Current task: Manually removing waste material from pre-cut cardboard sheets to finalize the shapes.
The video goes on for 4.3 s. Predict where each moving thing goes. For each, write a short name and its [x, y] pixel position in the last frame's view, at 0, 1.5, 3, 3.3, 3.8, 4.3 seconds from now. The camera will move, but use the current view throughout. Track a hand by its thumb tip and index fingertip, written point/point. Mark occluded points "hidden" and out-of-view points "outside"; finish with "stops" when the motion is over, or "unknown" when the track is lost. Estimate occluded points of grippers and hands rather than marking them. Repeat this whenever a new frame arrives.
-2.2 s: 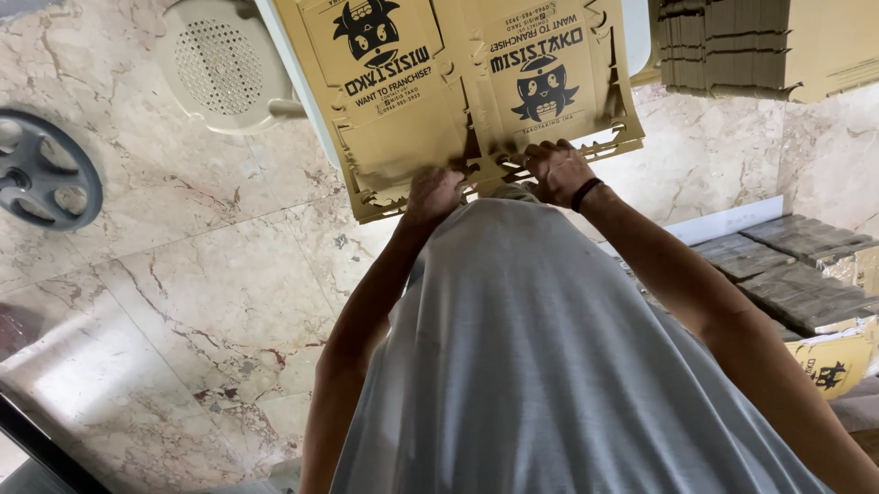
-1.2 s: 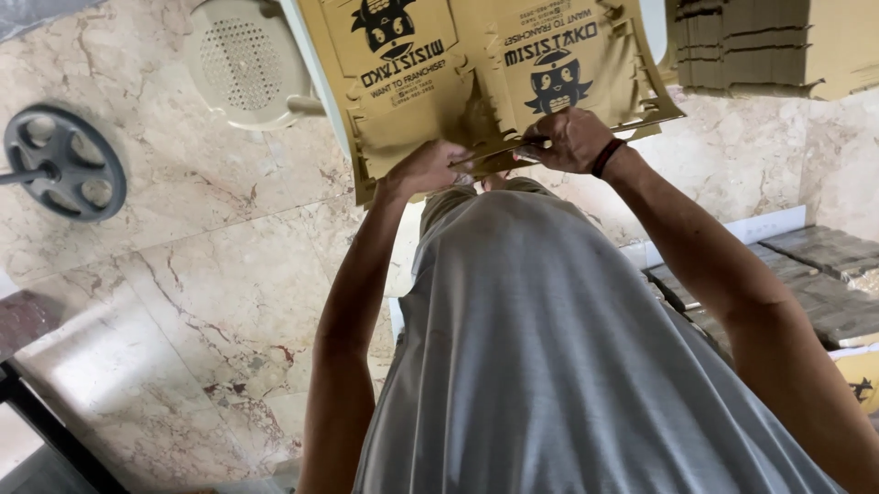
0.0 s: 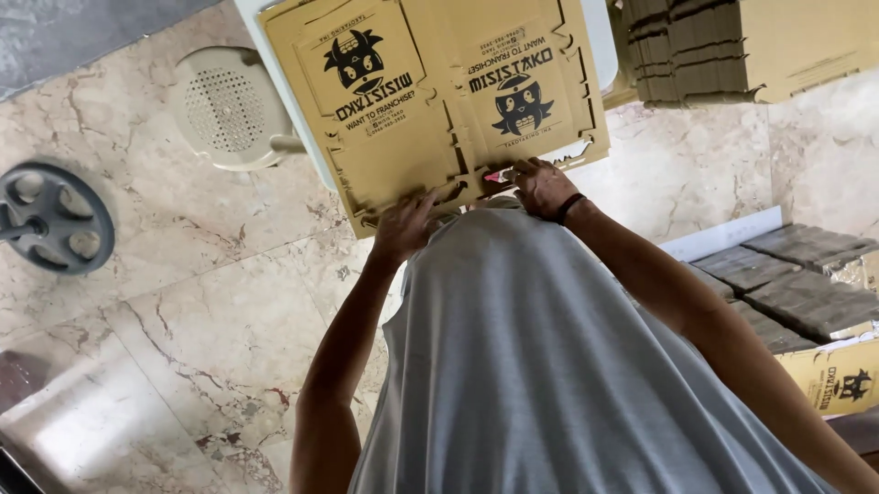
tan cardboard waste frame: [439, 85] [427, 75] [426, 66] [427, 68] [431, 67] [426, 28]
left hand: [438, 218]/[439, 185] [316, 145]/[321, 101] [315, 138]/[320, 108] [314, 139]/[319, 107] [308, 136]/[321, 114] [255, 122]/[282, 93]
right hand: [513, 193]/[513, 181] [574, 62]/[562, 36] [586, 39]/[556, 13] [592, 38]/[561, 10] [582, 35]/[562, 15] outside

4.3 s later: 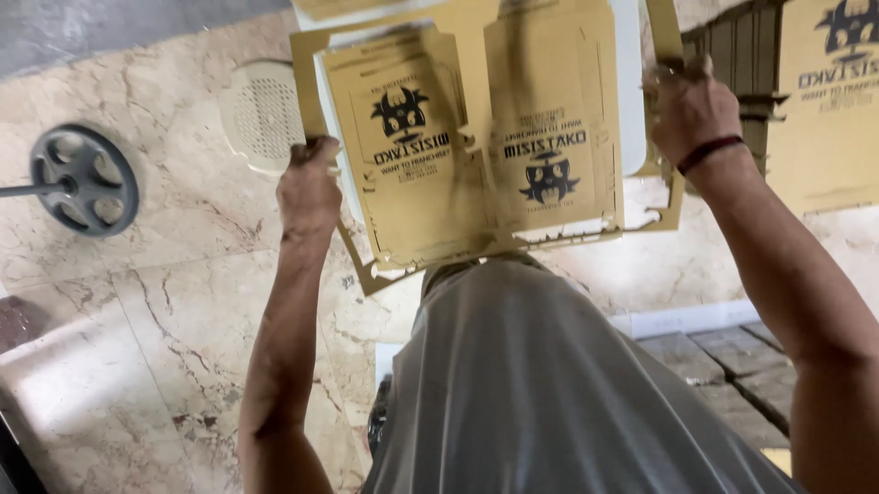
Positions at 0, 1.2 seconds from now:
tan cardboard waste frame: [481, 117] outside
left hand: [310, 170]/[338, 148] outside
right hand: [678, 100]/[649, 78] outside

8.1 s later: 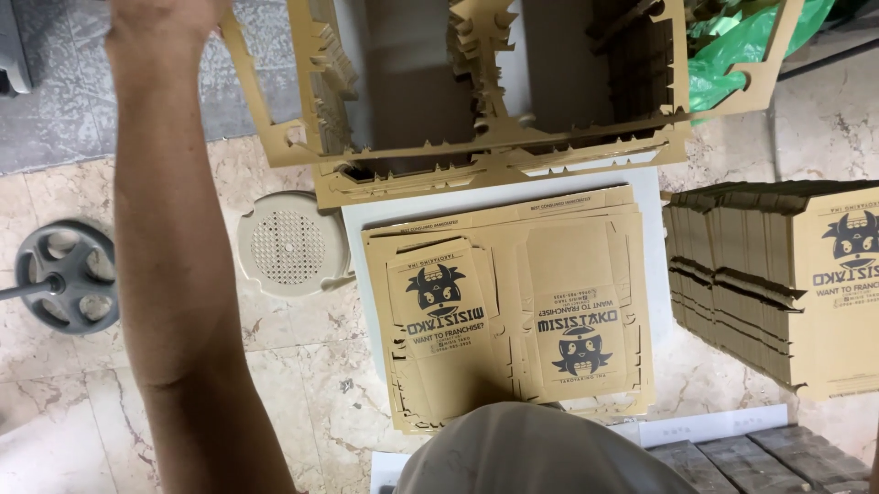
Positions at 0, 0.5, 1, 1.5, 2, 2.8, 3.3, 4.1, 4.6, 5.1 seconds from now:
tan cardboard waste frame: hidden hidden [557, 315] [548, 376] [522, 329] [520, 318] stops

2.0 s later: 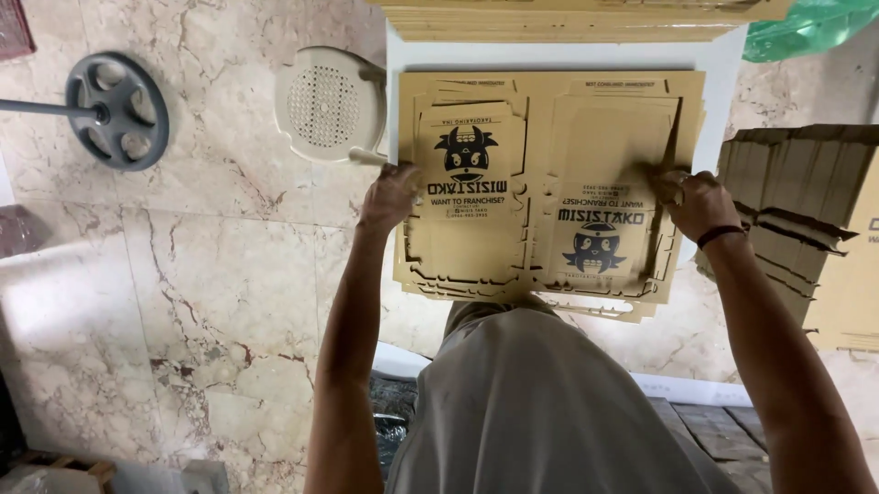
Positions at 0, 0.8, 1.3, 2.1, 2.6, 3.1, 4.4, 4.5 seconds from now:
tan cardboard waste frame: [538, 185] [540, 170] [539, 173] [539, 172] [541, 173] [539, 174] [537, 167] [537, 167]
left hand: [419, 181]/[424, 177] [416, 183]/[422, 143] [515, 13]/outside outside outside [574, 2]/outside outside outside/[385, 1]
right hand: [666, 198]/[661, 176] [666, 195]/[661, 171] [670, 191]/[660, 170] [673, 189]/[663, 166] [669, 186]/[663, 167] [672, 191]/[663, 166] outside/[780, 13] outside/[776, 8]

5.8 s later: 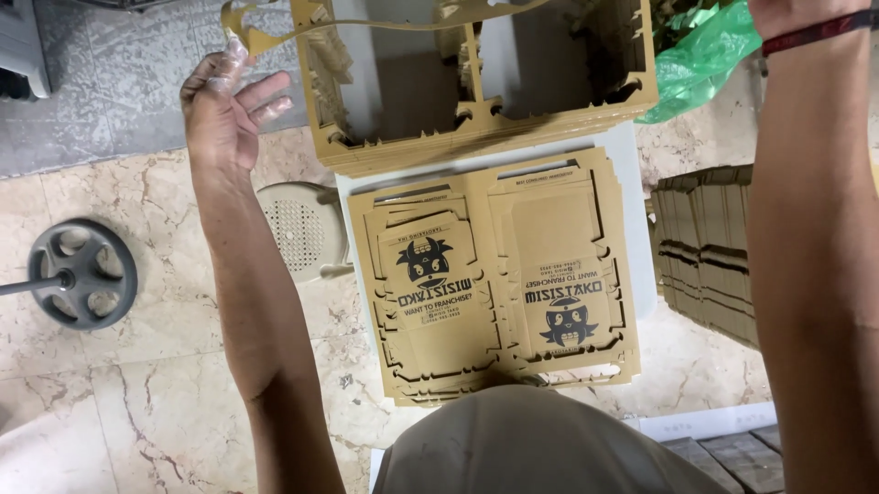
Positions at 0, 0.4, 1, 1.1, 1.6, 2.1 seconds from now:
tan cardboard waste frame: [460, 7] [454, 17] [480, 20] [477, 20] [477, 32] [484, 24]
left hand: [235, 49]/[239, 60] [236, 65]/[244, 60] [295, 103]/[296, 100] [302, 107]/[304, 105] [301, 125]/[302, 126] [316, 140]/[320, 142]

